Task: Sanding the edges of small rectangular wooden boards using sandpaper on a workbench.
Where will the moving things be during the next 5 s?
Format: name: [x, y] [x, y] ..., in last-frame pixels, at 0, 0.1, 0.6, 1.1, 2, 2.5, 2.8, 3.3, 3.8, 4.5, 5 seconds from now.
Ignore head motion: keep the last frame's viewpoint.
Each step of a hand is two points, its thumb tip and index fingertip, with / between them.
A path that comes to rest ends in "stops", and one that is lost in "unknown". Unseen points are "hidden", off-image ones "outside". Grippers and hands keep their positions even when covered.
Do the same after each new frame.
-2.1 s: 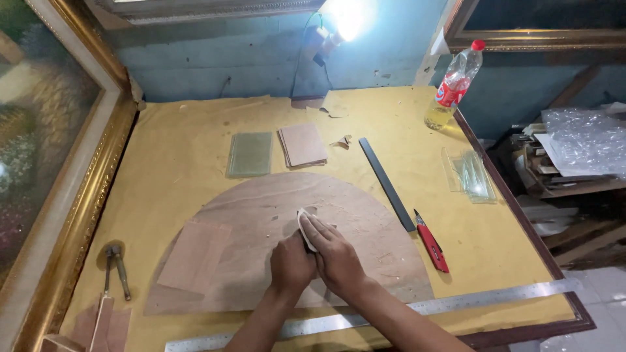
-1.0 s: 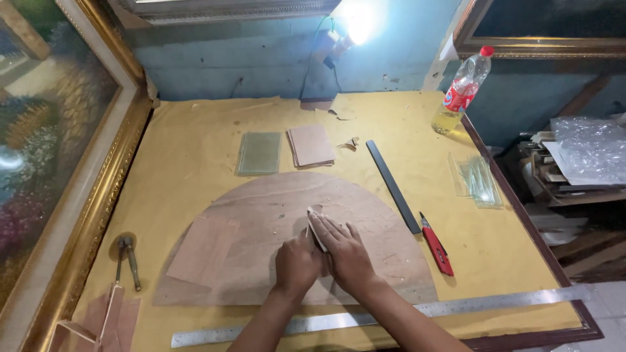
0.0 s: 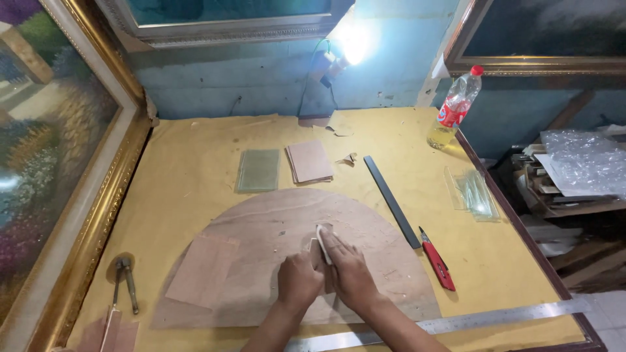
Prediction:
folded piece of sandpaper: [324, 242] [338, 242] [329, 239] [326, 241] [319, 248] [322, 240] [330, 241] [327, 239] [333, 237] [316, 245] [330, 243]
right hand: [331, 258]/[321, 230] [344, 251]/[336, 228] [333, 248]/[327, 226] [331, 256]/[327, 227] [327, 262]/[314, 237] [331, 254]/[316, 228] [335, 248]/[325, 232] [332, 246]/[323, 234] [338, 243]/[329, 228] [322, 264]/[309, 238] [330, 261]/[324, 234]

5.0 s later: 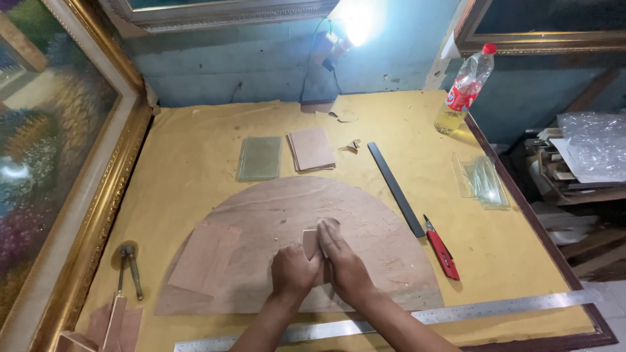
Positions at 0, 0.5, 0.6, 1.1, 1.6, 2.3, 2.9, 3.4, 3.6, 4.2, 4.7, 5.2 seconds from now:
folded piece of sandpaper: [326, 234] [332, 238] [335, 238] [324, 235] [307, 231] [338, 235] [316, 228] [312, 230] [332, 231] [324, 228] [321, 228] [317, 232]
left hand: [320, 247]/[303, 255] [319, 249]/[304, 255] [321, 249]/[306, 260] [320, 247]/[308, 256] [313, 249]/[312, 244] [318, 250]/[303, 254] [322, 252]/[318, 246] [320, 251]/[320, 248] [320, 250]/[305, 259] [317, 248]/[304, 254] [322, 249]/[310, 263] [317, 238]/[317, 238]
right hand: [326, 252]/[319, 224] [327, 257]/[336, 220] [330, 248]/[340, 220] [325, 223]/[312, 244] [314, 252]/[299, 227] [338, 249]/[330, 225] [323, 249]/[307, 226] [324, 247]/[308, 223] [340, 242]/[329, 218] [324, 237]/[316, 219] [323, 247]/[317, 219] [321, 251]/[314, 222]

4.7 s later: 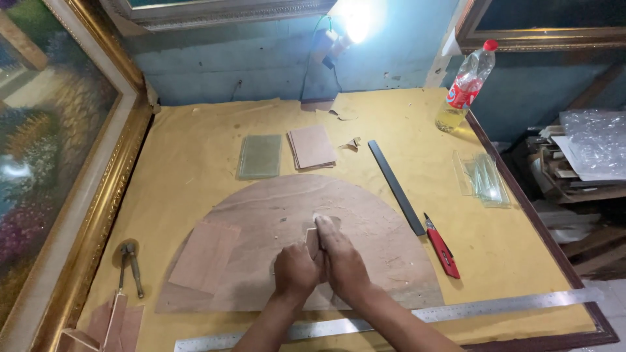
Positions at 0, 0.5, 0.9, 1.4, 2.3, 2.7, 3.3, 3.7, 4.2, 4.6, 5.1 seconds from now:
small rectangular plywood board: [315, 246] [314, 247] [318, 245] [320, 247] [320, 246] [319, 245] [313, 246] [312, 259] [324, 231] [334, 227] [344, 227]
folded piece of sandpaper: [321, 227] [317, 230] [325, 225] [318, 229] [320, 226] [325, 225] [319, 229] [371, 244] [394, 261] [407, 253] [422, 255]
left hand: [322, 247]/[311, 262] [317, 236]/[317, 236] [318, 247]/[310, 258] [323, 246]/[320, 242] [322, 241]/[319, 236] [323, 243]/[311, 259] [315, 244]/[316, 241] [305, 252]/[297, 238] [304, 241]/[295, 238] [318, 242]/[320, 235] [329, 240]/[326, 234]
right hand: [324, 246]/[317, 218] [321, 249]/[314, 220] [326, 233]/[319, 217] [331, 244]/[314, 223] [327, 239]/[313, 217] [326, 236]/[319, 217] [322, 250]/[316, 222] [377, 254]/[369, 246] [402, 256]/[399, 255] [410, 245]/[409, 244] [417, 246]/[414, 238]

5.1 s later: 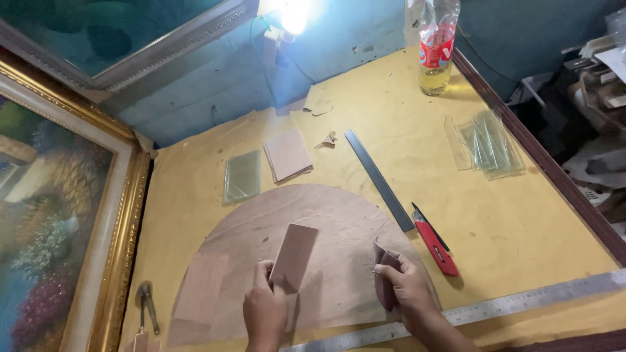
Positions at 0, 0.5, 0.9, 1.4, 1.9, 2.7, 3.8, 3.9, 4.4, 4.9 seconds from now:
small rectangular plywood board: [294, 258] [286, 256] [262, 255] [252, 261] [258, 274] [272, 263] [270, 268] [274, 263] [270, 261] [265, 270]
folded piece of sandpaper: [385, 275] [359, 283] [299, 280] [251, 231] [233, 268] [270, 247] [265, 258] [279, 249] [269, 250] [253, 261]
left hand: [276, 278]/[275, 271] [280, 294]/[268, 288] [251, 289]/[246, 284] [243, 291]/[233, 294] [256, 273]/[265, 274] [274, 265]/[269, 274] [261, 254]/[272, 273] [273, 265]/[270, 274] [271, 262]/[270, 272] [263, 268]/[270, 277]
right hand: [377, 266]/[378, 254] [355, 282]/[351, 270] [298, 283]/[292, 275] [260, 243]/[246, 220] [250, 292]/[224, 259] [275, 260]/[265, 233] [276, 271]/[262, 239] [284, 260]/[279, 234] [272, 262]/[269, 233] [261, 274]/[247, 246]

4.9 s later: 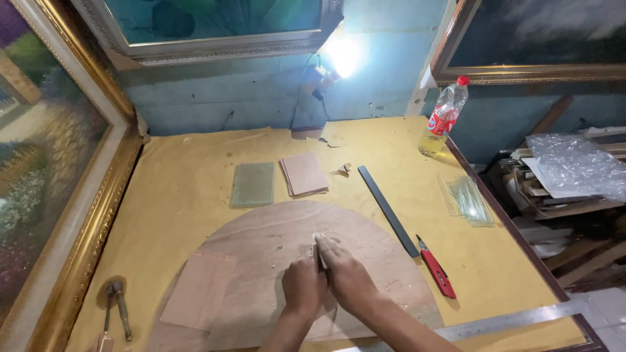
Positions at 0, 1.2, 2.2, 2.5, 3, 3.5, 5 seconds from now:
left hand: [318, 261]/[321, 272] [331, 261]/[322, 278] [313, 257]/[315, 266] [324, 259]/[313, 269] [323, 258]/[315, 272] [316, 247]/[318, 264] [321, 264]/[324, 258]

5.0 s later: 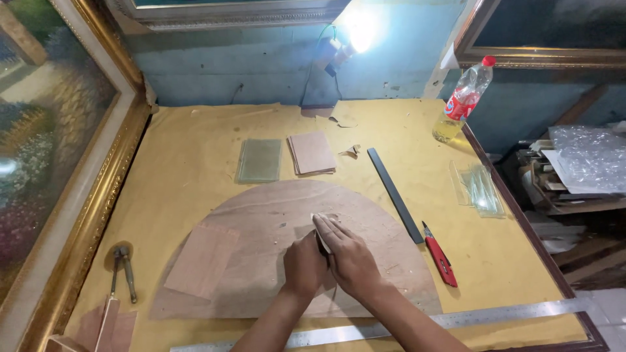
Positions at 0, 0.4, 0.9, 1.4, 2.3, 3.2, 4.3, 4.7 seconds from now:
folded piece of sandpaper: [321, 232] [320, 231] [322, 231] [326, 231] [329, 232] [317, 232] [337, 228] [344, 229]
left hand: [323, 243]/[326, 237] [320, 244]/[324, 246] [329, 252]/[328, 248] [329, 246]/[329, 253] [327, 237]/[329, 247] [313, 237]/[317, 242] [327, 242]/[314, 253] [328, 239]/[312, 253]
right hand: [329, 246]/[314, 217] [327, 245]/[312, 219] [336, 246]/[314, 224] [329, 250]/[316, 224] [336, 250]/[328, 221] [319, 249]/[309, 226] [343, 237]/[337, 210] [352, 254]/[337, 219]

